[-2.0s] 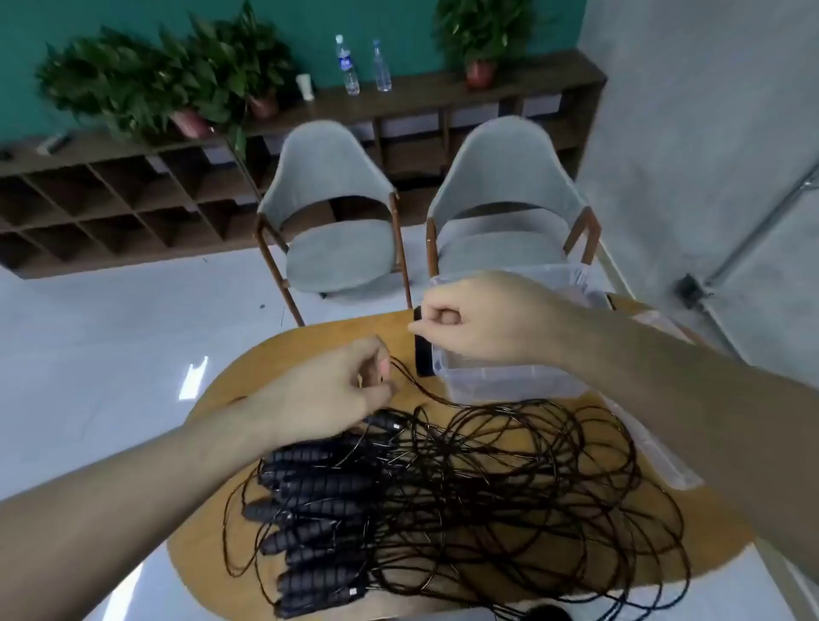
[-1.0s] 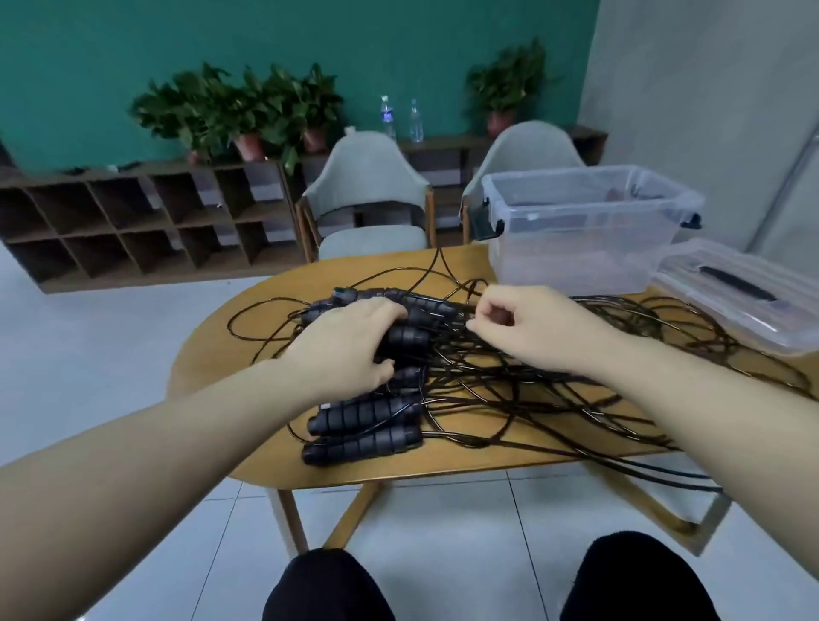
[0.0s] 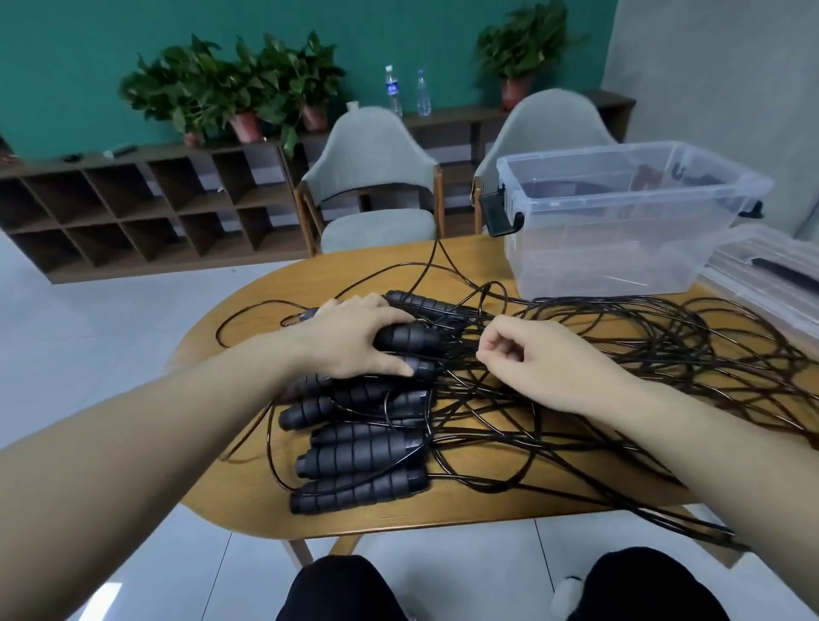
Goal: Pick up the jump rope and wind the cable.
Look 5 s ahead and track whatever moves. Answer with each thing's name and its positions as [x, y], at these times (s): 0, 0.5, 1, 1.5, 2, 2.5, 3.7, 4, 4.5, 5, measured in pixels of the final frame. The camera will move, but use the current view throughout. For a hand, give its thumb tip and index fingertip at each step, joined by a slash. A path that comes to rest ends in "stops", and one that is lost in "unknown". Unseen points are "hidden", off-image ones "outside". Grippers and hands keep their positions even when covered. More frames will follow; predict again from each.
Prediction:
black jump rope with foam handles: [407, 337] [406, 284] [403, 319] [410, 288] [403, 225] [390, 285] [432, 273] [451, 283] [454, 289] [479, 313]
black jump rope with foam handles: [361, 455] [361, 455] [358, 458] [362, 432] [364, 472] stops
left hand: [408, 361]/[409, 313] [403, 301]/[402, 266] [403, 332]/[404, 300] [403, 303]/[403, 274] [403, 236]/[401, 200] [389, 303]/[392, 265] [432, 313]/[440, 238] [448, 318]/[470, 195] [446, 323]/[488, 204] [461, 336]/[531, 197]
right hand: [481, 353]/[481, 361] [451, 361]/[445, 350] [392, 461]/[391, 430] [395, 447]/[390, 416] [496, 304]/[497, 223] [494, 235]/[499, 235] [517, 273]/[506, 249] [455, 228]/[470, 285] [496, 238]/[507, 260] [469, 268]/[476, 308]

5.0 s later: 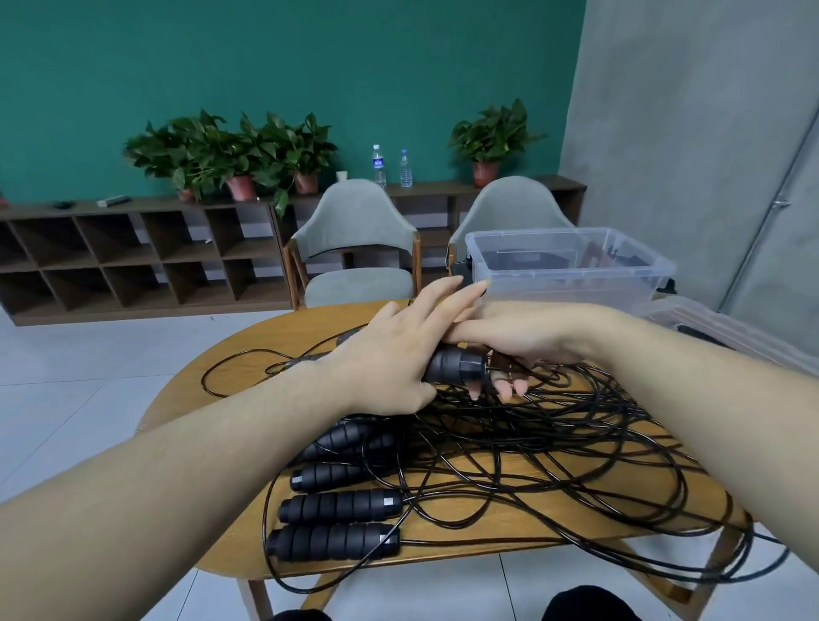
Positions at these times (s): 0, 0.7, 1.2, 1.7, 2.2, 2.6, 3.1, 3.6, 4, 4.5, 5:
black jump rope with foam handles: [445, 365] [420, 284] [383, 286] [417, 317] [412, 311] [399, 289] [462, 390] [420, 321] [408, 309] [442, 422] [437, 348]
left hand: [428, 383]/[480, 277] [433, 315]/[425, 284] [401, 265]/[402, 275] [396, 254]/[453, 306] [436, 315]/[433, 312] [410, 308]/[433, 292] [424, 413]/[450, 371] [412, 351]/[409, 334] [406, 338]/[434, 333] [401, 430]/[436, 433] [411, 355]/[409, 315]
right hand: [435, 328]/[441, 360] [493, 273]/[505, 300] [449, 292]/[433, 307] [448, 323]/[445, 339] [438, 332]/[441, 347] [468, 353]/[510, 372] [475, 341]/[518, 337] [445, 302]/[467, 335] [463, 348]/[475, 384] [462, 404]/[490, 400] [424, 312]/[461, 320]

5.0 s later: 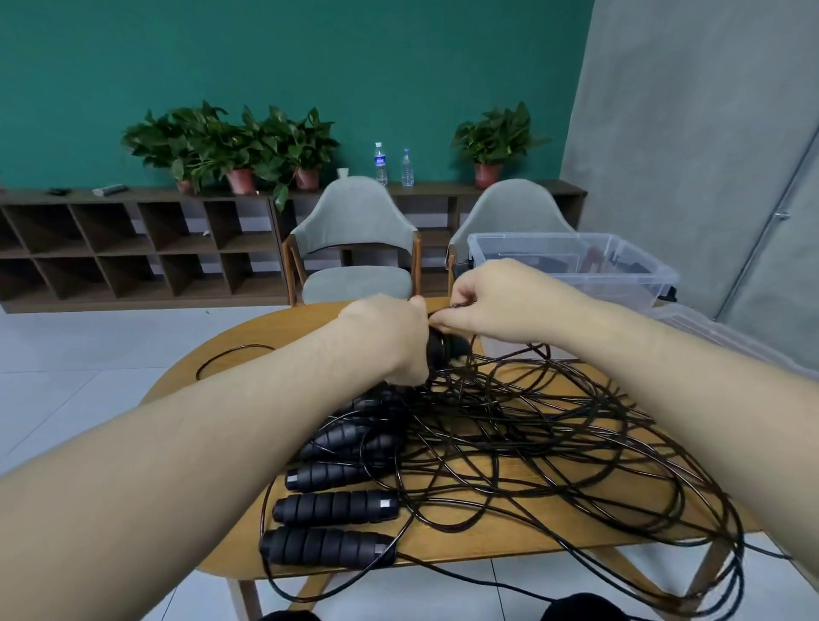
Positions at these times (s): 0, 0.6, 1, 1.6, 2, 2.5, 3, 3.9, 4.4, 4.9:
black jump rope with foam handles: [439, 350] [413, 259] [366, 223] [307, 243] [369, 279] [373, 278] [317, 245] [398, 382] [371, 269] [375, 274]
left hand: [413, 356]/[412, 315] [418, 293]/[425, 279] [372, 246]/[410, 233] [333, 255]/[347, 249] [364, 313]/[402, 289] [379, 306]/[424, 279] [326, 260]/[361, 236] [361, 394]/[365, 385] [378, 300]/[364, 277] [373, 319]/[404, 290]
right hand: [428, 313]/[465, 322] [455, 344]/[483, 377] [474, 357]/[498, 381] [463, 358]/[487, 383] [511, 340]/[533, 388] [497, 400]/[531, 404] [488, 353]/[493, 389] [461, 304]/[500, 324] [429, 321]/[444, 358] [473, 316]/[504, 348]

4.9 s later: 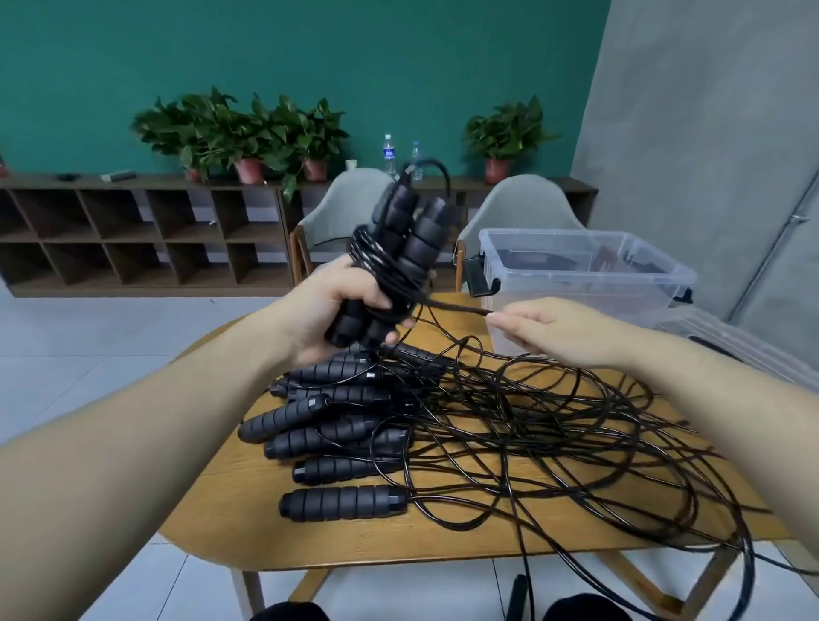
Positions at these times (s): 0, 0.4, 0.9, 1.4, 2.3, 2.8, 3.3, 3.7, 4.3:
black jump rope with foam handles: [392, 266] [448, 384] [422, 337] [417, 298] [469, 424] [459, 410] [452, 352] [466, 353] [463, 371]
left hand: [390, 312]/[421, 283] [413, 405]/[447, 361] [381, 346]/[393, 305] [416, 328]/[404, 279] [441, 447]/[485, 434] [426, 427]/[463, 370] [450, 383]/[456, 314] [470, 391]/[471, 336] [472, 406]/[469, 352]
right hand: [492, 312]/[521, 345] [484, 349]/[532, 348] [456, 293]/[494, 308] [450, 320]/[444, 350] [499, 403]/[523, 410] [496, 365]/[505, 380] [492, 344]/[473, 316] [497, 341]/[502, 344] [456, 354]/[503, 265]

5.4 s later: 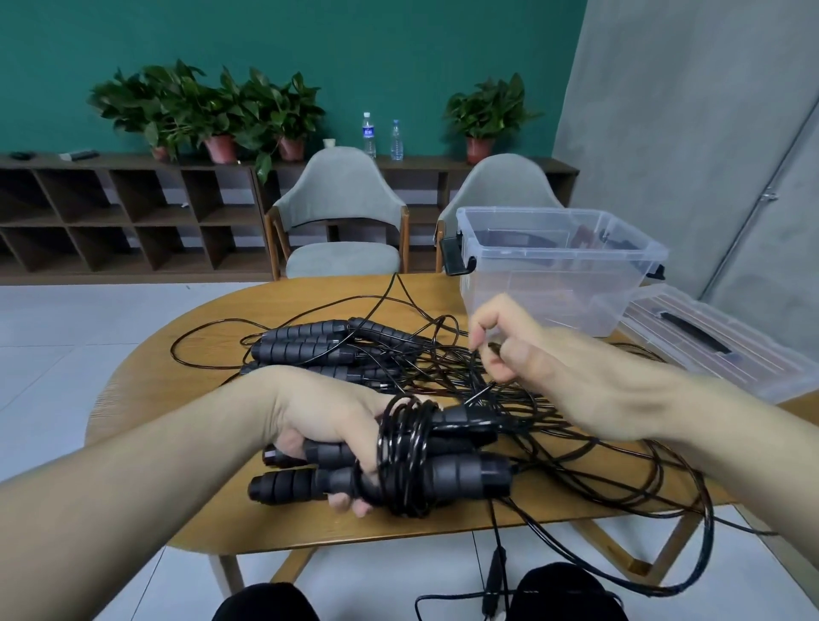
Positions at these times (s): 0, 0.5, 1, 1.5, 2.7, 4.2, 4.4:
black jump rope with foam handles: hidden [393, 468] [421, 428] [405, 425] [417, 335] [490, 234] [510, 220]

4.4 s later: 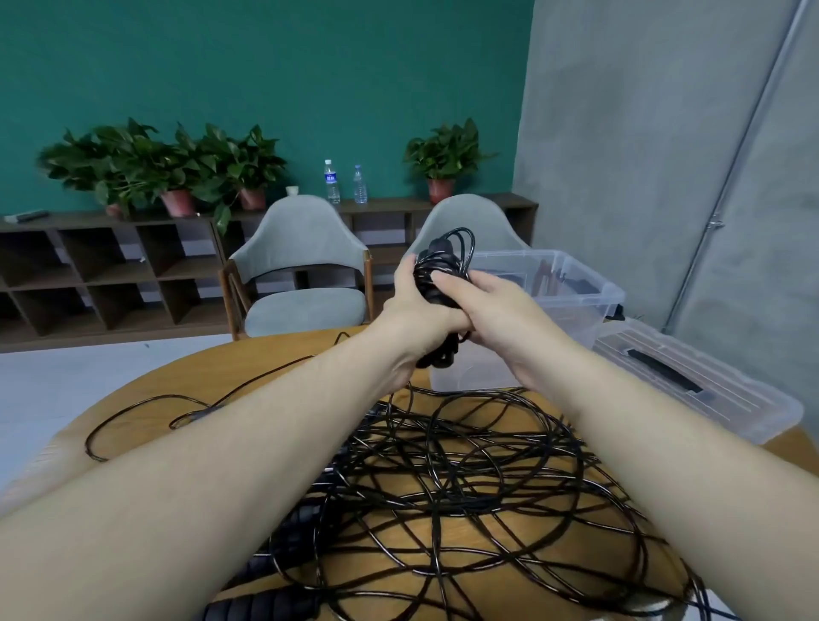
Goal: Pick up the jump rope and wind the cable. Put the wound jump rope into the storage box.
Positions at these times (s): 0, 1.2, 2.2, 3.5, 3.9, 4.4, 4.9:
black jump rope with foam handles: [440, 287] [453, 329] [456, 357] stops
black jump rope with foam handles: [164, 515] [164, 515] [164, 515] [164, 515] [164, 515] [173, 494] [181, 512]
left hand: [485, 317]/[416, 251] [426, 292]/[422, 303] [414, 297]/[395, 306] [231, 445]/[234, 412] [235, 447]/[241, 419] [177, 507]/[179, 472] [178, 534]/[201, 486]
right hand: [431, 272]/[425, 281] [452, 318]/[452, 327] [432, 269]/[423, 272] [297, 431]/[264, 389] [291, 455]/[290, 456] [280, 437]/[286, 436] [286, 385]/[288, 385]

